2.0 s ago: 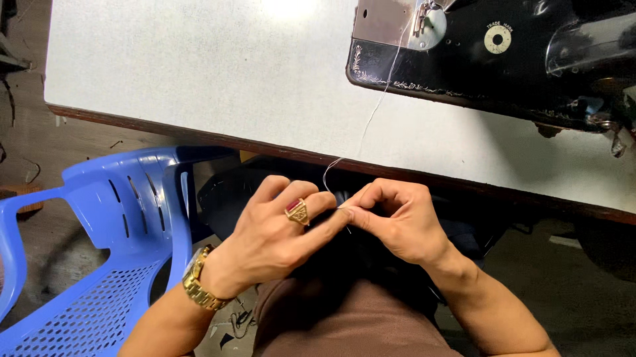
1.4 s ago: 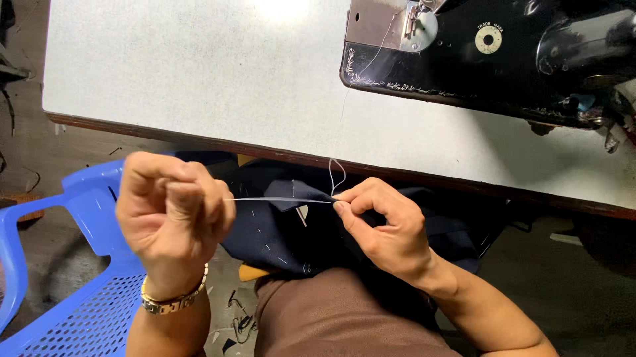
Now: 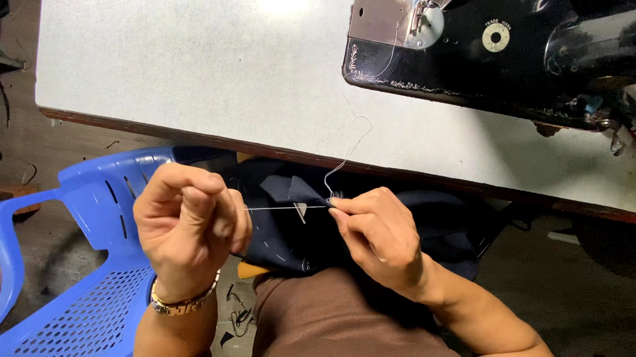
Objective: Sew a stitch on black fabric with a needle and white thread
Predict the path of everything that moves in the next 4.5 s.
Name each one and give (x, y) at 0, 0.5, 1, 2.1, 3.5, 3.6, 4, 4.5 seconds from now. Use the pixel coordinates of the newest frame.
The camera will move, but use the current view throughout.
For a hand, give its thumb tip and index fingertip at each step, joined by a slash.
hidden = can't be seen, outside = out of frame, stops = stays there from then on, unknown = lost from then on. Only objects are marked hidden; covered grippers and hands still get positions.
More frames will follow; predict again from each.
needle with white thread: (273, 208) (330, 196) (313, 195) hidden hidden hidden (249, 188) (251, 172)
left hand: (205, 194)/(223, 190) (310, 206)/(318, 197) (303, 182)/(312, 190) unknown
right hand: (337, 211)/(347, 223) (331, 229)/(339, 237) (328, 226)/(334, 238) (337, 216)/(345, 233) (348, 193)/(350, 201) (348, 194)/(353, 203) (333, 212)/(331, 211) (331, 206)/(329, 205)

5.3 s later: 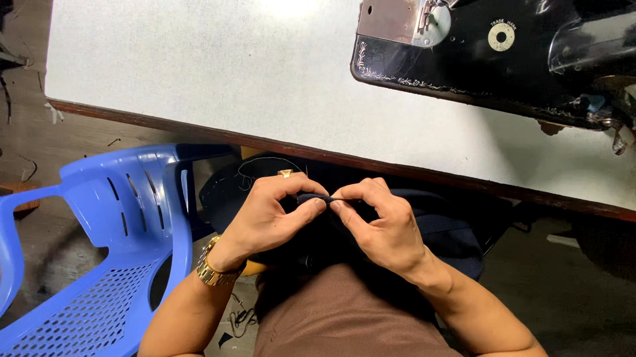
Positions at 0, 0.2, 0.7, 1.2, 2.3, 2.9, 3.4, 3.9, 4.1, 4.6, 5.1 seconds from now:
needle with white thread: (270, 161) (270, 161) (271, 162) (328, 202) (336, 191) (346, 179) (307, 177) (296, 198) (319, 190) (326, 171) (204, 128)
left hand: (322, 200)/(331, 197) (323, 196)/(330, 196) (281, 188)/(288, 165) (317, 206)/(322, 203) (321, 204)/(327, 202) (310, 205)/(316, 203) (272, 127)/(276, 138) (236, 135)/(240, 139) (313, 175)/(313, 182) (118, 134)/(125, 124) (62, 7)/outside
right hand: (339, 203)/(335, 200) (337, 201)/(336, 195) (343, 195)/(343, 189) (340, 194)/(341, 197) (331, 202)/(338, 216) (350, 188)/(353, 204) (342, 202)/(345, 210) (335, 210)/(342, 217) (337, 207)/(347, 216) (344, 202)/(358, 216) (345, 202)/(357, 221)

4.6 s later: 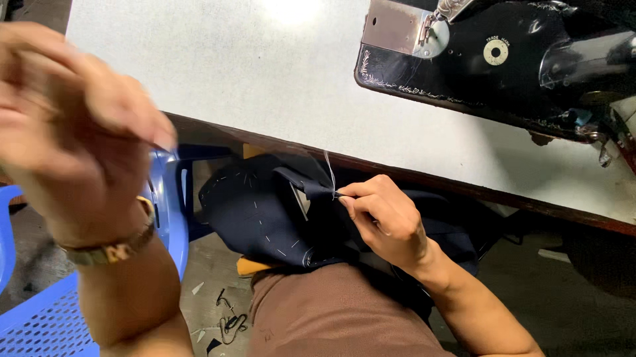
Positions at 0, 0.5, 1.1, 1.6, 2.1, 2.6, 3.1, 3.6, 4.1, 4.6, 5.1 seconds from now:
black fabric garment: (330, 222) (333, 225) (336, 222) (339, 221) (347, 222) (342, 226) (346, 227) (346, 226) (344, 226) (341, 229) (339, 229)
needle with white thread: (328, 169) (211, 125) (339, 172) (338, 174) (336, 172) (335, 178) (345, 179) (345, 179) (348, 175) (348, 182) (343, 185)
left hand: (134, 122)/(141, 113) (88, 3)/outside (338, 201)/(340, 198) (338, 198)/(339, 196) (335, 197)/(337, 196) (333, 201)/(337, 199) (342, 202)/(345, 201) (343, 201)/(345, 201) (328, 169)/(350, 166) (334, 190)/(334, 196) (326, 192)/(332, 198)
right hand: (343, 200)/(357, 214) (345, 200)/(355, 219) (348, 197)/(360, 214) (355, 203)/(361, 200) (367, 209)/(377, 192) (351, 208)/(353, 196) (353, 208)/(358, 183) (359, 208)/(364, 186) (362, 212)/(362, 203) (359, 218)/(354, 223) (355, 218)/(351, 218)

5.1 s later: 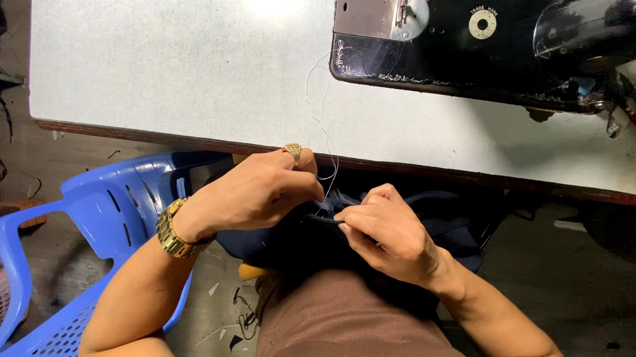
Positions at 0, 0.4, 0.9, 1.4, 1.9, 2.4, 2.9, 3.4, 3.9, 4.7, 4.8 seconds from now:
black fabric garment: (326, 234) (327, 239) (329, 238) (333, 233) (332, 224) (333, 225) (334, 230) (333, 227) (348, 230) (334, 239) (335, 239)
needle with white thread: (329, 186) (327, 194) (329, 198) (337, 201) (277, 194) (175, 117) (331, 173) (320, 174) (312, 179) (316, 179) (317, 178)
left hand: (312, 195)/(318, 201) (318, 207)/(324, 218) (322, 213)/(316, 222) (331, 203)/(334, 202) (170, 182)/(183, 171) (8, 90)/outside (331, 205)/(328, 207) (317, 203)/(309, 204) (311, 214)/(300, 213) (325, 220)/(314, 221) (324, 221)/(317, 221)
right hand: (343, 221)/(337, 221) (341, 222)/(334, 223) (341, 222)/(336, 215) (344, 206)/(350, 200) (350, 196)/(351, 192) (352, 201)/(352, 204) (350, 203)/(345, 195) (349, 207)/(353, 197) (397, 230)/(404, 211) (343, 218)/(339, 200) (346, 220)/(339, 200)

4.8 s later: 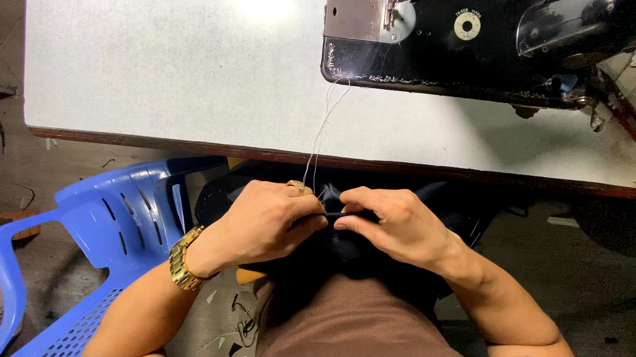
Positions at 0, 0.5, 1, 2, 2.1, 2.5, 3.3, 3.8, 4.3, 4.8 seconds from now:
black fabric garment: (333, 238) (331, 239) (334, 240) (327, 227) (327, 227) (332, 228) (335, 226) stops
needle with white thread: (314, 178) (317, 192) (312, 179) (298, 164) (301, 178) (321, 199) (333, 183) (334, 181) (328, 181) (327, 184)
left hand: (321, 221)/(314, 221) (318, 221)/(311, 220) (324, 216)/(321, 218) (286, 192)/(310, 176) (281, 193)/(309, 159) (286, 194)/(308, 196) (313, 191)/(325, 194) (321, 191)/(328, 199) (314, 187)/(324, 191) (312, 193)/(324, 201)
right hand: (343, 219)/(336, 199) (343, 226)/(334, 199) (340, 219)/(333, 194) (342, 209)/(349, 182) (341, 208)/(349, 181) (343, 201)/(355, 183) (347, 201)/(352, 186) (346, 203)/(348, 191) (345, 201)/(349, 188) (347, 200)/(359, 184)

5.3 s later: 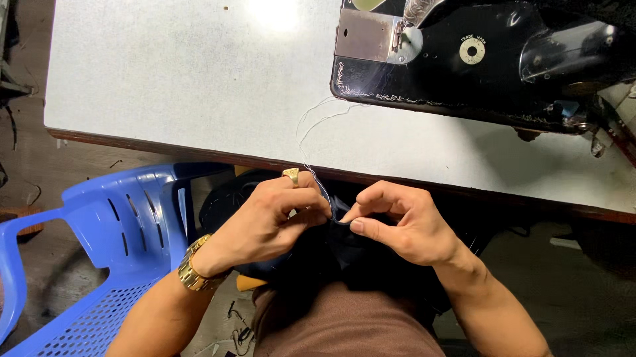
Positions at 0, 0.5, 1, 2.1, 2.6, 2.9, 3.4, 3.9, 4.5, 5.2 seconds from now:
black fabric garment: (336, 238) (334, 239) (336, 244) (317, 222) (335, 234) (339, 234) (334, 245) (327, 238) (332, 240) (349, 250)
needle with white thread: (329, 208) (328, 218) (338, 214) (339, 235) (193, 259) (245, 235) (348, 187) (274, 178) (284, 186) (304, 196)
left hand: (326, 212)/(326, 223) (312, 206)/(315, 212) (322, 211)/(333, 208) (352, 277)/(354, 274) (19, 340)/(7, 337) unknown
right hand: (351, 225)/(351, 210) (345, 227)/(348, 213) (348, 222)/(356, 207) (341, 216)/(352, 214) (363, 202)/(363, 200) (366, 203)/(364, 204) (343, 216)/(341, 205) (372, 209)/(383, 215) (369, 232)/(364, 234) (396, 237)/(385, 231)

